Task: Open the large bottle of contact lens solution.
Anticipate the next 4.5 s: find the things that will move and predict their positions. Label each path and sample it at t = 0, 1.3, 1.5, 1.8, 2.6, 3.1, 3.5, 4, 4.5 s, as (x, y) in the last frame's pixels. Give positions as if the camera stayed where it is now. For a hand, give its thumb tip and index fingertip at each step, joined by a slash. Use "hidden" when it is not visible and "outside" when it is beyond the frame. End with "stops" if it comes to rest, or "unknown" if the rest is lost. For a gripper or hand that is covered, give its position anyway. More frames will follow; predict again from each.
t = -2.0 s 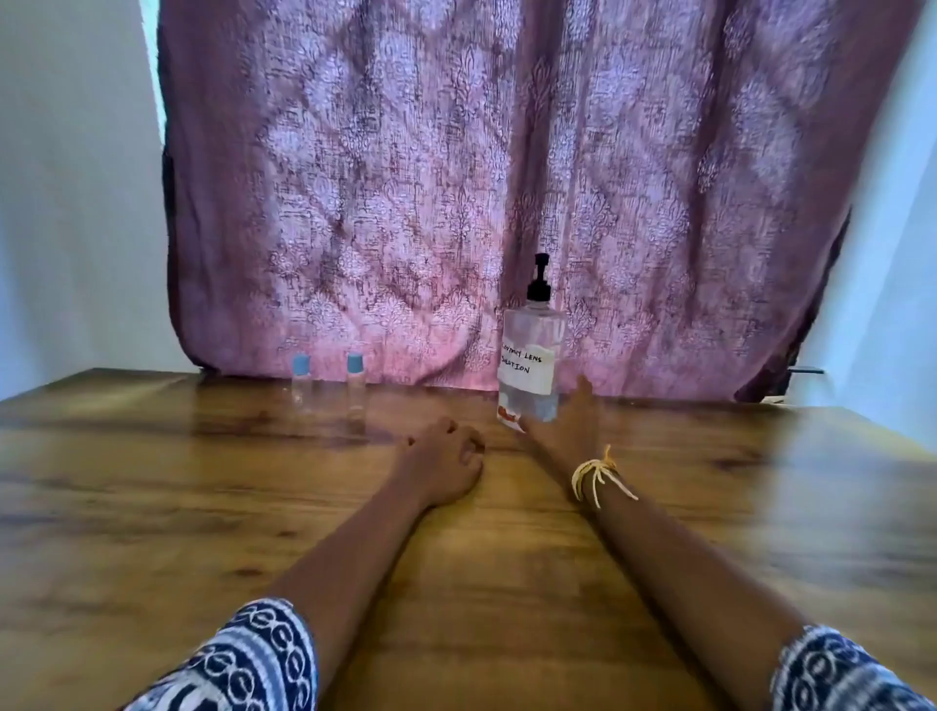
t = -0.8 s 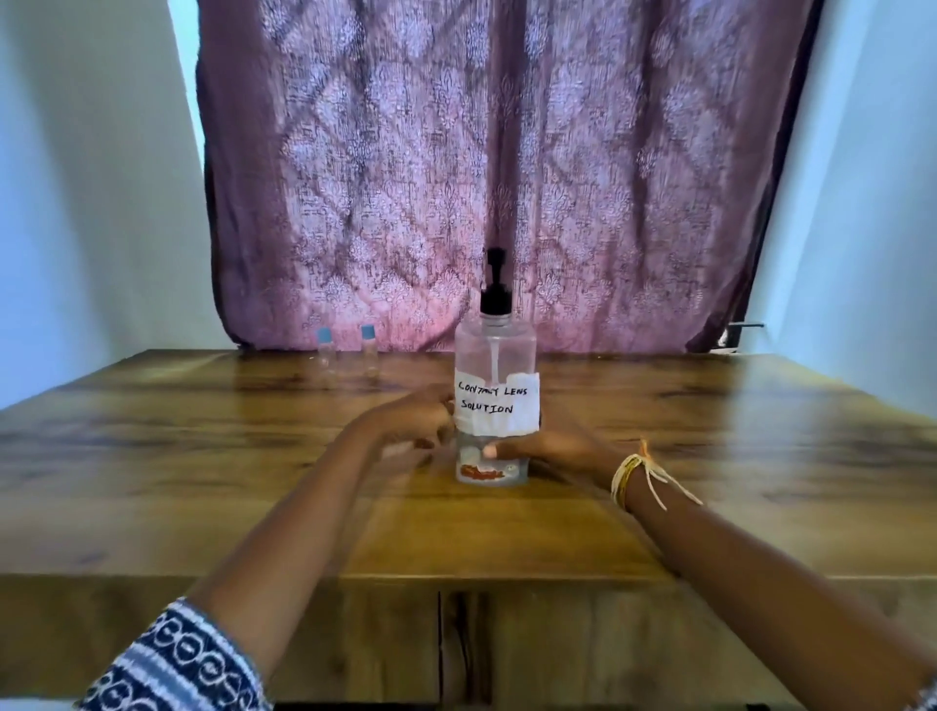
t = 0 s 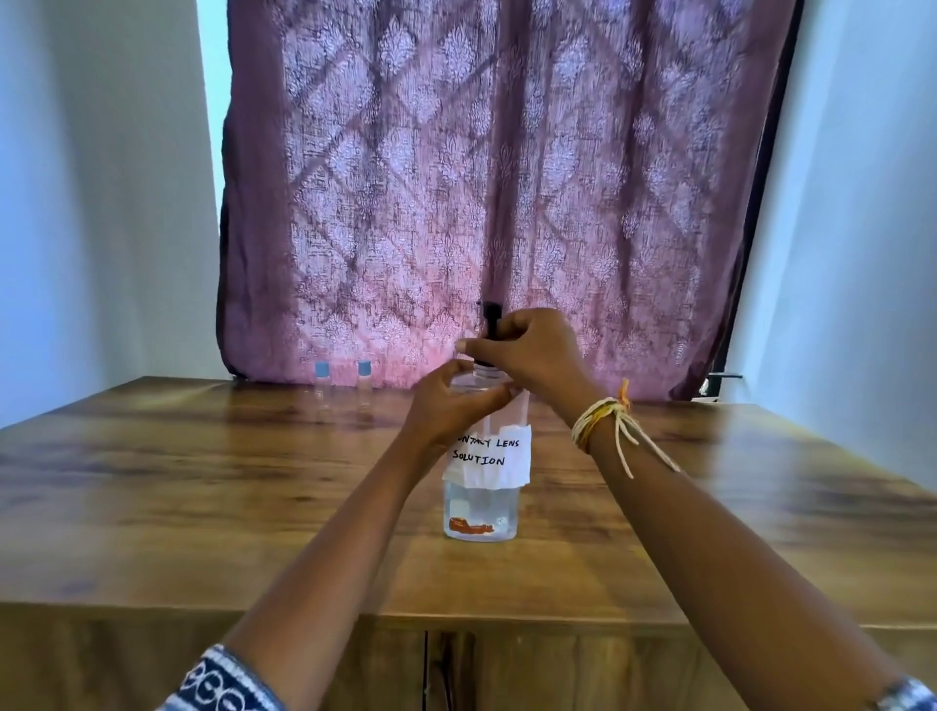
black pump with white tube: (490, 346) (490, 342) (490, 341) (490, 339) (491, 339) (493, 337) (488, 334) (517, 231) (599, 161)
right hand: (457, 342)/(494, 357) (475, 355)/(493, 324) (466, 360)/(483, 322) (472, 352)/(487, 321) (469, 351)/(494, 320) (475, 349)/(493, 325) (472, 340)/(482, 332) (501, 215)/(507, 227) (589, 149)/(590, 156)

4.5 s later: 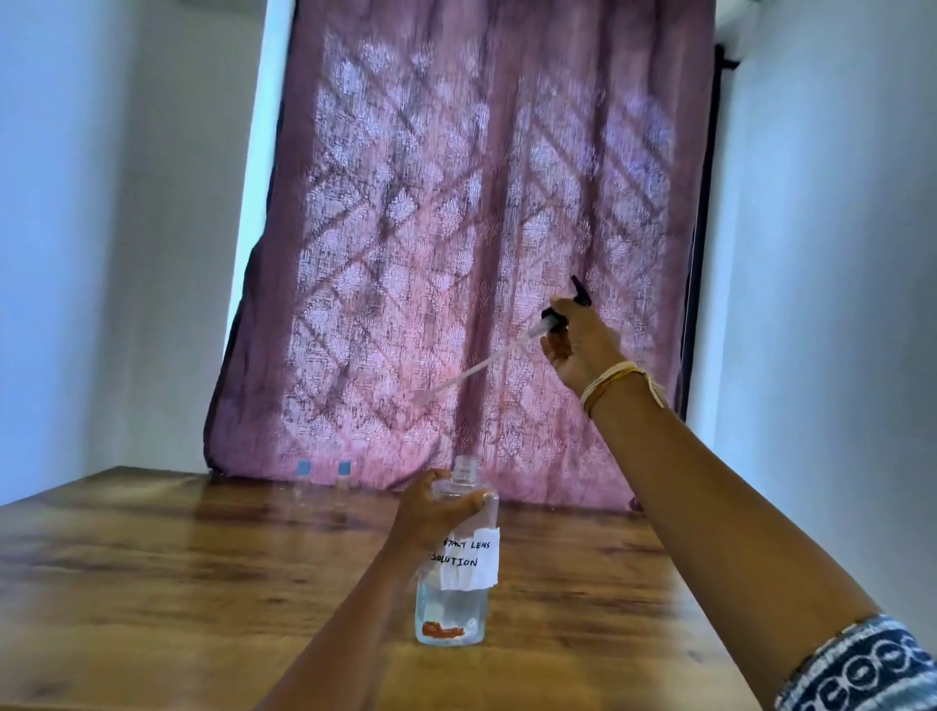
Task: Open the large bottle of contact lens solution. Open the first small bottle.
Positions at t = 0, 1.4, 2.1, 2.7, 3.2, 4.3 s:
large clear labeled solution bottle: (458, 559) (527, 551) (522, 553) (527, 540) stops
black pump with white tube: (553, 318) (668, 599) (657, 601) stops
small clear bottle: (302, 490) (302, 490) (302, 490) (302, 490) (302, 490) (314, 521)
small blue cap: (303, 468) (303, 468) (303, 468) (303, 468) (303, 468) (316, 495)
small clear bottle with blue cap: (343, 484) (343, 484) (343, 484) (343, 484) (343, 484) (362, 508)
left hand: (486, 500)/(467, 488) (545, 605)/(527, 557) (537, 614)/(520, 554) (389, 601)/(383, 590) (346, 546)/(333, 534) (324, 527)/(312, 530)
right hand: (546, 310)/(547, 314) (656, 617)/(663, 575) (521, 546)/(528, 524) (528, 490)/(571, 454) (348, 510)/(358, 496) (344, 523)/(355, 513)

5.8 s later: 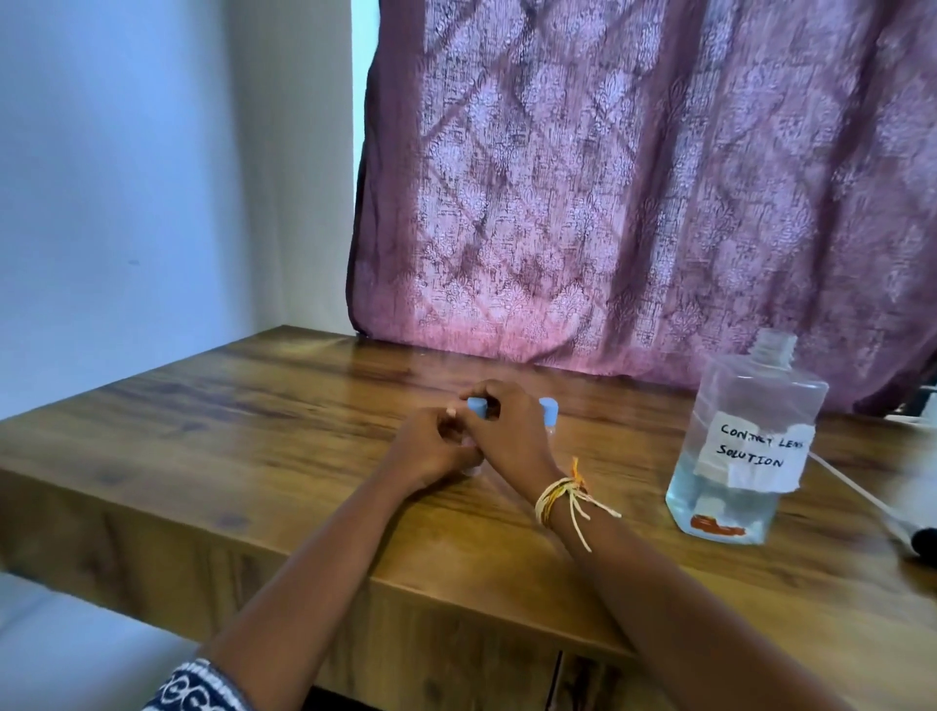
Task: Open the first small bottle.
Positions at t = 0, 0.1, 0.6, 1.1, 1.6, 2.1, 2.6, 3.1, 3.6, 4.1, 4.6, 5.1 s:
small clear bottle: (471, 447) (473, 449) (472, 447) (474, 447) (474, 448) (474, 449) (474, 447) (475, 446) (477, 447) (477, 447) (491, 456) (592, 498)
small blue cap: (477, 406) (476, 405) (476, 407) (479, 409) (478, 408) (478, 409) (478, 408) (479, 403) (496, 334) (518, 365) (538, 393) (553, 416)
left hand: (483, 454)/(476, 442) (486, 454)/(474, 447) (480, 452)/(479, 453) (484, 452)/(477, 451) (487, 454)/(484, 451) (487, 454)/(485, 450) (488, 455)/(484, 452) (485, 457)/(479, 449) (487, 456)/(482, 443) (485, 460)/(480, 447) (503, 472)/(499, 456) (604, 508)/(588, 488)
right hand: (454, 410)/(461, 399) (454, 411)/(464, 397) (459, 411)/(466, 401) (459, 417)/(467, 392) (476, 422)/(475, 378) (468, 425)/(478, 375) (467, 421)/(478, 380) (469, 414)/(485, 383) (491, 342)/(502, 329) (547, 408)/(551, 414) (563, 441)/(567, 441) (631, 508)/(627, 492)

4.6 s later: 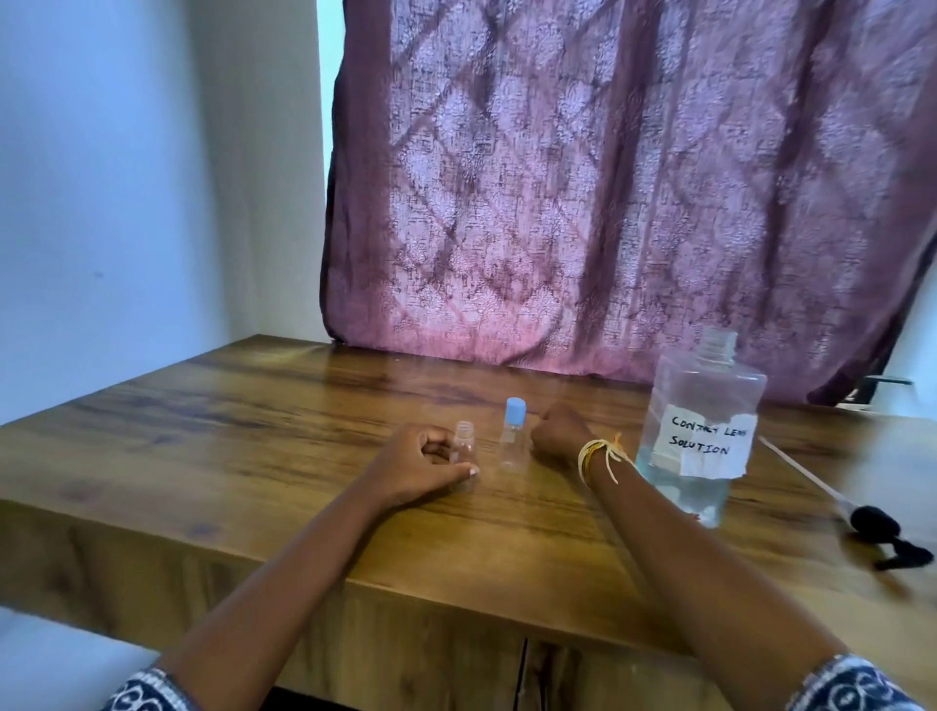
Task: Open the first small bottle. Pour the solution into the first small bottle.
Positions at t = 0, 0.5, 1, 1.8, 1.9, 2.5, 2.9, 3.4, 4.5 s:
large clear labeled solution bottle: (700, 437) (700, 437) (700, 437) (697, 422) (698, 420) (701, 421) (708, 423) (709, 426) (681, 409)
small clear bottle: (461, 456) (553, 488) (608, 471) stops
small blue cap: (507, 393) (524, 415) stops
left hand: (474, 471)/(470, 456) (570, 501)/(555, 483) (621, 492)/(609, 463) (648, 485)/(628, 444) (648, 486)/(630, 442) (641, 480)/(628, 442) (645, 480)/(629, 441) (650, 475)/(634, 440) (629, 462)/(628, 446)
right hand: (534, 439)/(538, 439) (595, 500)/(591, 485) (724, 423)/(756, 402) (682, 396)/(695, 374) (681, 402)/(693, 371) (687, 404)/(709, 373) (711, 389)/(711, 373) (699, 399)/(710, 367) (654, 441)/(663, 375)

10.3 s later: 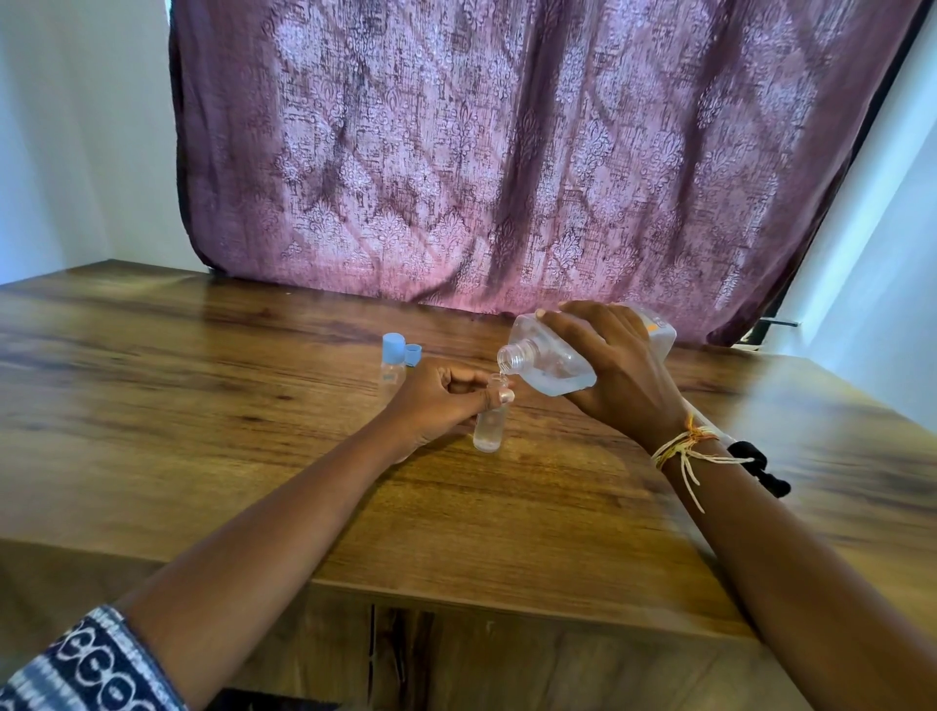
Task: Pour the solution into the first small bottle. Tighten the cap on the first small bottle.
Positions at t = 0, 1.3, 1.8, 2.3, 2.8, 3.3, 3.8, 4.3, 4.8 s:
large clear labeled solution bottle: (587, 346) (607, 343) stops
small blue cap: (413, 353) (413, 353) (413, 353) (413, 353) (413, 353) (413, 353) (440, 354) (532, 414) (503, 368)
left hand: (507, 394)/(512, 385) (507, 427)/(504, 395) (502, 434)/(500, 400) (497, 436)/(493, 403) (468, 446)/(468, 416) (458, 429)/(468, 404) (464, 433)/(474, 399) (461, 411)/(473, 388) (505, 426)/(506, 398)
right hand: (546, 367)/(548, 313) (586, 327)/(628, 282) (597, 330)/(624, 301) (584, 397)/(607, 352) (592, 449)/(619, 442) (452, 369)/(450, 337) (434, 374)/(424, 356) (525, 424)/(526, 400) (517, 378)/(495, 360)

